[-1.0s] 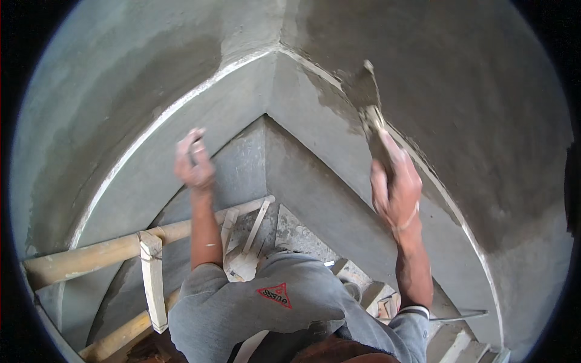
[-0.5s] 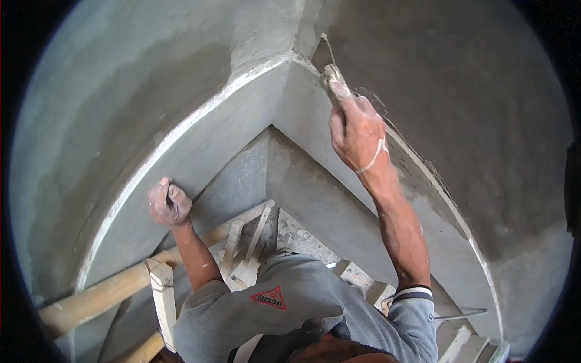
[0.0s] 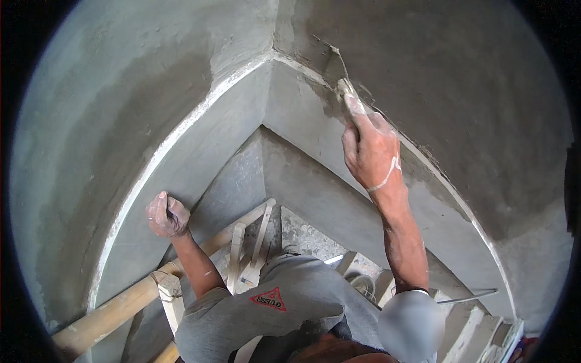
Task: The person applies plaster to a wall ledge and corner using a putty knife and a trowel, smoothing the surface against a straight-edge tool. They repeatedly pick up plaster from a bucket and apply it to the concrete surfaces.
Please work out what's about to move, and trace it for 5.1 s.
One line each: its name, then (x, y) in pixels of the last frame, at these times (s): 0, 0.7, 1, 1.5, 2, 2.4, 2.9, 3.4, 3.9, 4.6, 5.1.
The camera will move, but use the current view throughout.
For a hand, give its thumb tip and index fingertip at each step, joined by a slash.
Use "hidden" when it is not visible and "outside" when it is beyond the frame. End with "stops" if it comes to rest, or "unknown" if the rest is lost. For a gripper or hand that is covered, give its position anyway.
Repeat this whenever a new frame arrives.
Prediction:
plaster-covered putty knife: (345, 89) (381, 119) (398, 136) (425, 166) (448, 195) (481, 240) (361, 103) (385, 125) (445, 189) (489, 282) (394, 257)
left hand: (164, 200)/(161, 194) (165, 197)/(160, 192) (162, 196)/(159, 191) (159, 193)/(155, 189) (159, 190)/(153, 185) (158, 191)/(152, 186) (162, 194)/(159, 190) (161, 194)/(156, 190) (160, 192)/(156, 188) (159, 189)/(151, 180) (210, 185)/(209, 187)
right hand: (353, 130)/(350, 98) (388, 167)/(392, 135) (405, 184)/(412, 155) (427, 215)/(438, 188) (447, 238)/(461, 217) (470, 269)/(482, 254) (372, 157)/(376, 124) (393, 181)/(404, 147) (446, 234)/(459, 210) (479, 300)/(491, 293) (399, 282)/(406, 274)

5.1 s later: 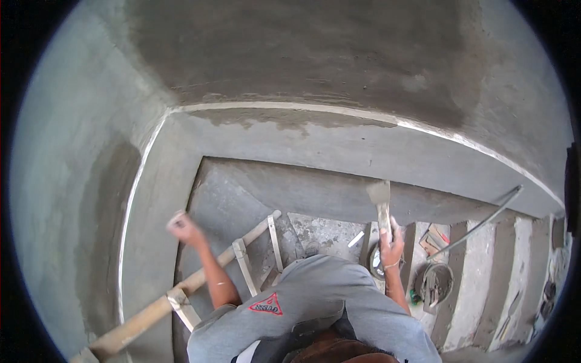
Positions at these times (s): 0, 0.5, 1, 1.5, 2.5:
plaster-covered putty knife: (382, 209) (420, 265) (429, 302) (428, 285) (423, 284)
left hand: (182, 215)/(182, 217) (330, 194)/(322, 179) (346, 144)/(311, 124) (330, 143)/(300, 124) (327, 142)/(287, 125)
right hand: (385, 230)/(393, 219) (412, 270)/(415, 265) (430, 304)/(430, 305) (440, 289)/(438, 292) (420, 242)/(420, 243)

